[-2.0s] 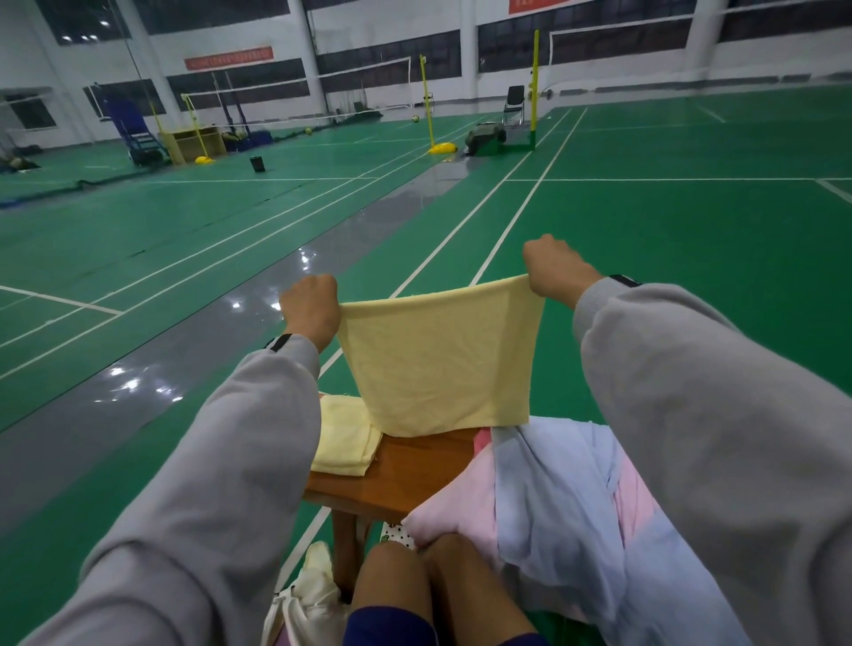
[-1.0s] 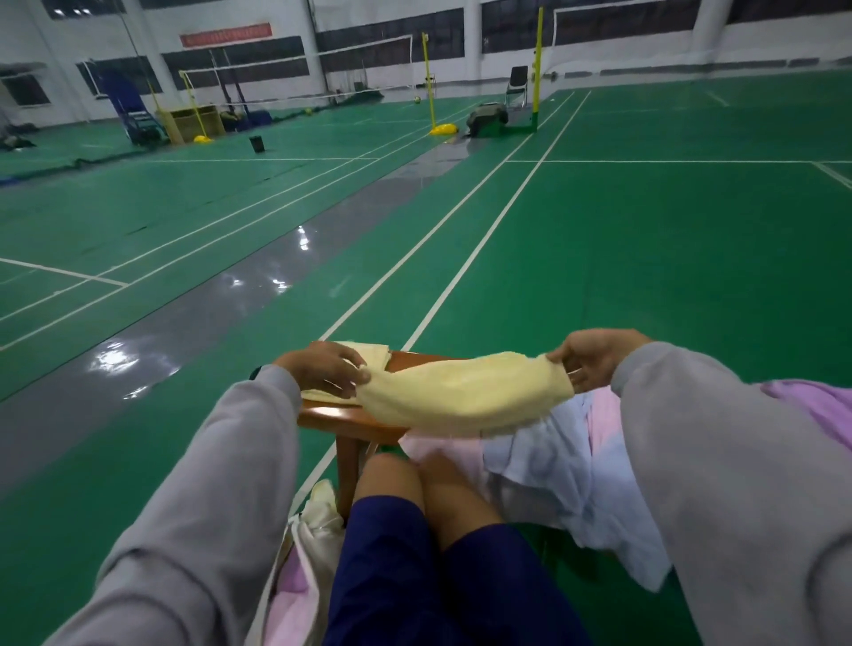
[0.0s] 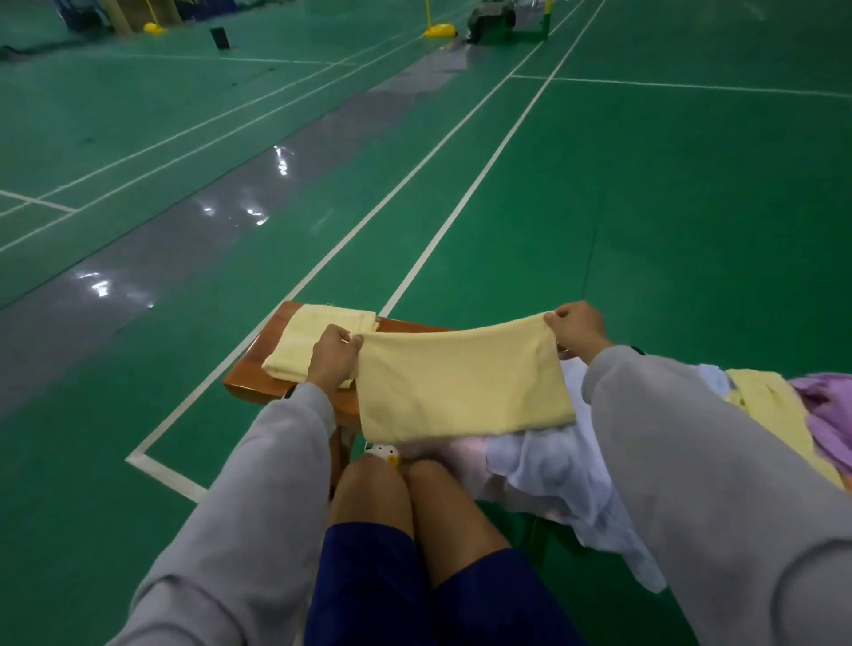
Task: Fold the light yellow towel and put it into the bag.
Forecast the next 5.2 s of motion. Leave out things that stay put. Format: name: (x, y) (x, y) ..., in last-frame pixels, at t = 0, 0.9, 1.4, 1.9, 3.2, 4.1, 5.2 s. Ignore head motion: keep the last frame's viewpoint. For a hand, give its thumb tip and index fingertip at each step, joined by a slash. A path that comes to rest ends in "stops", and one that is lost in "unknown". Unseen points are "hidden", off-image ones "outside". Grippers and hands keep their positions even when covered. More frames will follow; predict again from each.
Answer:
light yellow towel: (461, 382) (457, 388) (446, 392) (447, 389) (398, 398) (407, 388) (360, 318)
left hand: (357, 335)/(348, 338) (379, 409)/(359, 414) (370, 405)/(360, 419) (351, 414)/(335, 408) (379, 335)/(371, 376) (374, 380)/(360, 387) (336, 305)/(374, 322)
right hand: (553, 318)/(552, 335) (518, 372)/(540, 363) (511, 373)/(524, 363) (516, 378)/(531, 365) (370, 379)/(381, 389) (441, 378)/(443, 372) (354, 298)/(366, 298)

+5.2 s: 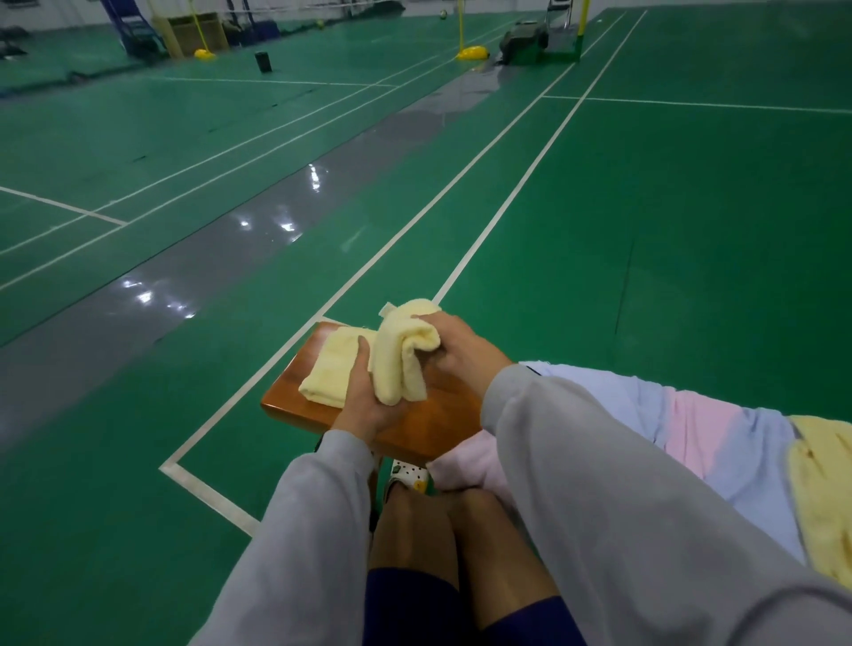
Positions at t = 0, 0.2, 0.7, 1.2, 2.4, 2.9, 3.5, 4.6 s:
light yellow towel: (402, 349) (381, 351) (361, 354) (362, 361) (176, 447) (163, 524) (206, 550) (242, 639)
light yellow towel: (335, 365) (335, 365) (335, 365) (338, 384) outside outside (167, 627) outside
left hand: (380, 335)/(415, 353) (374, 336)/(379, 349) (327, 371)/(320, 364) (337, 364)/(325, 367) (140, 496)/(144, 502) (131, 566)/(135, 572) (200, 591)/(212, 591) outside
right hand: (398, 330)/(408, 328) (394, 319)/(405, 313) (385, 380)/(389, 376) (374, 362)/(406, 363) (212, 465)/(224, 454) (194, 521)/(201, 520) (220, 542)/(228, 523) (240, 616)/(245, 605)

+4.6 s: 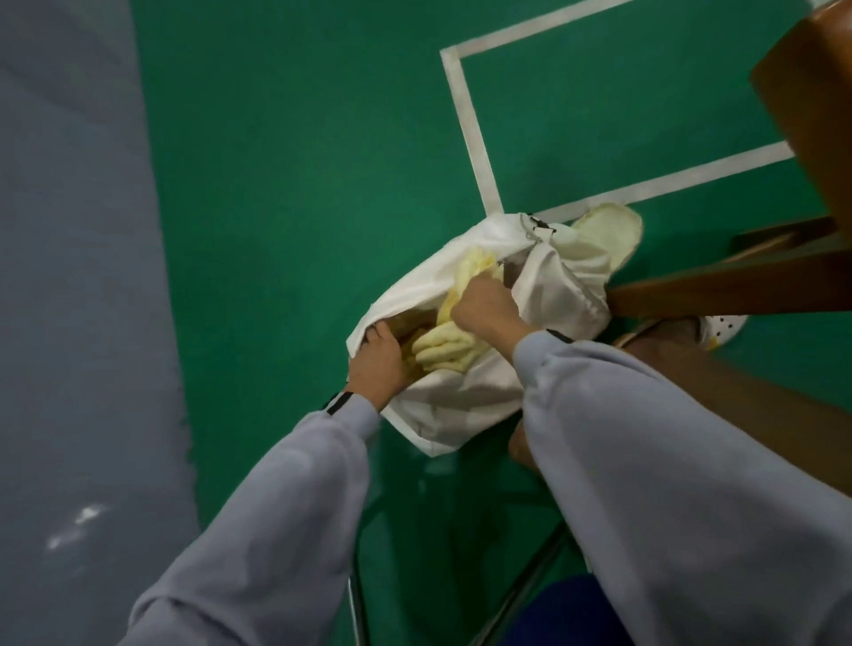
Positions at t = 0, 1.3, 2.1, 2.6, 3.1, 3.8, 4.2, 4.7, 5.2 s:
light yellow towel: (455, 326) (425, 368) (416, 356) (423, 345) (428, 367) (435, 353) (427, 365) (428, 358) (430, 352)
light yellow towel: (449, 357) (443, 393) hidden hidden hidden hidden hidden hidden hidden
left hand: (412, 354)/(381, 328) (416, 405)/(391, 332) (398, 384)/(414, 345) (429, 380)/(410, 351) (404, 383)/(414, 364) (434, 396)/(419, 395) (400, 411)/(398, 407) (391, 428)/(390, 419) (414, 390)/(407, 389)
right hand: (466, 307)/(473, 298) (436, 373)/(437, 362) (421, 406)/(422, 399) (435, 388)/(435, 384) (437, 416)/(437, 391) (444, 399)/(460, 398) (448, 390)/(452, 370) (425, 410)/(418, 397) (431, 399)/(431, 398)

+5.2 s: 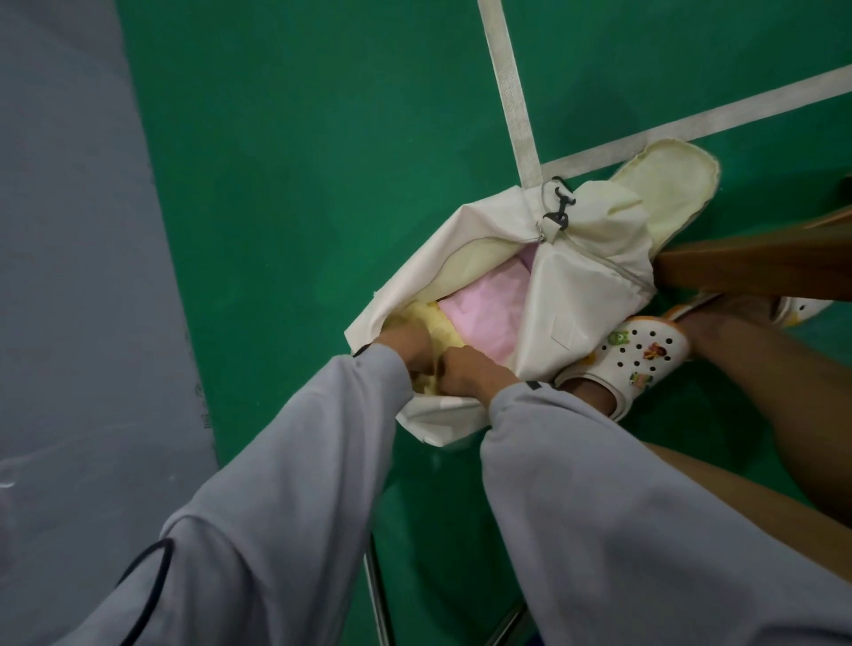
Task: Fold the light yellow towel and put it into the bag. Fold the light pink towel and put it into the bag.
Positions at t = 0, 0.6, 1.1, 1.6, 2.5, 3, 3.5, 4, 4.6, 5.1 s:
light yellow towel: (434, 340) (440, 347) (440, 368) (440, 368) (440, 368) (440, 368) hidden hidden hidden hidden
left hand: (424, 369)/(416, 366) (449, 353)/(436, 363) (459, 350)/(462, 358) (504, 323)/(497, 305) (514, 345)/(496, 320) (533, 326)/(525, 300) outside unknown
right hand: (441, 380)/(442, 378) (447, 403)/(452, 395) (479, 342)/(485, 339) (541, 332)/(565, 304) (506, 319)/(520, 302) (537, 296)/(534, 280) unknown

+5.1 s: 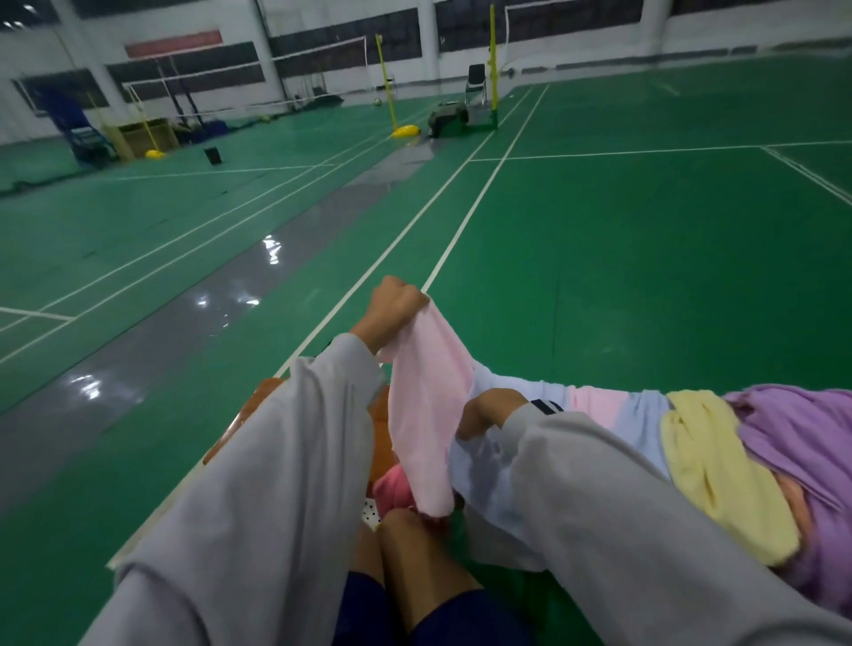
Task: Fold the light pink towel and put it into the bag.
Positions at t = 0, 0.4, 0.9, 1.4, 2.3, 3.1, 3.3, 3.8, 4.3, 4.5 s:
light pink towel: (429, 393) (445, 315) (408, 282) (428, 289) (439, 288) (410, 281) (419, 313) (401, 286) (394, 314) (391, 319)
left hand: (419, 303)/(412, 306) (428, 226)/(433, 239) (364, 209)/(371, 195) (391, 252)/(412, 262) (346, 204)/(351, 217) (295, 208)/(322, 208) (307, 202)/(305, 212) (300, 217)/(298, 195) (276, 238)/(283, 241) (276, 246)/(284, 247)
right hand: (469, 434)/(477, 426) (449, 338)/(460, 356) (428, 229)/(414, 250) (392, 183)/(399, 195) (420, 217)/(425, 238) (467, 195)/(459, 191) (446, 188)/(445, 210) (449, 208)/(464, 212) (452, 223)/(478, 193) (469, 242)/(464, 238)

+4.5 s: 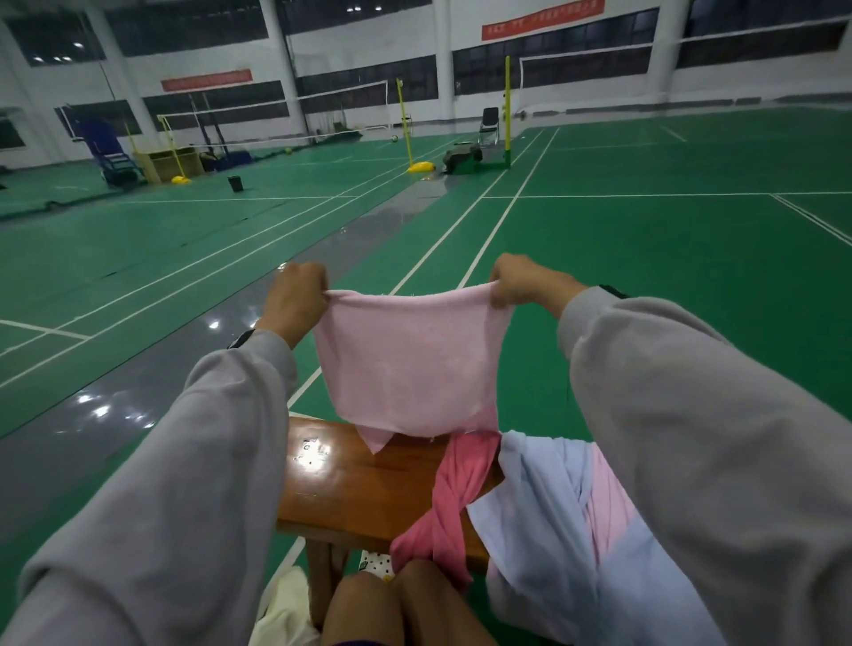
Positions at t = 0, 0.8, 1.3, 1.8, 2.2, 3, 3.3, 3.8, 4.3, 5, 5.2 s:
light pink towel: (413, 362) (420, 362) (419, 364) (422, 364) (424, 358) (429, 366) (428, 368) (406, 372) (355, 343) (361, 472) (364, 482)
left hand: (310, 295)/(318, 296) (315, 301)/(316, 302) (312, 303)/(322, 296) (321, 308)/(317, 307) (331, 273)/(328, 297) (320, 314)/(328, 324) (317, 301)/(325, 301) (303, 310)/(306, 317) (246, 288)/(258, 293) (272, 445)/(273, 450) (278, 465)/(275, 471)
right hand: (501, 299)/(497, 295) (523, 284)/(512, 289) (527, 277)/(518, 279) (526, 277)/(516, 280) (491, 274)/(501, 272) (530, 280)/(519, 288) (532, 272)/(521, 276) (482, 290)/(490, 293) (429, 262)/(440, 257) (426, 447)/(435, 444) (434, 476)/(447, 475)

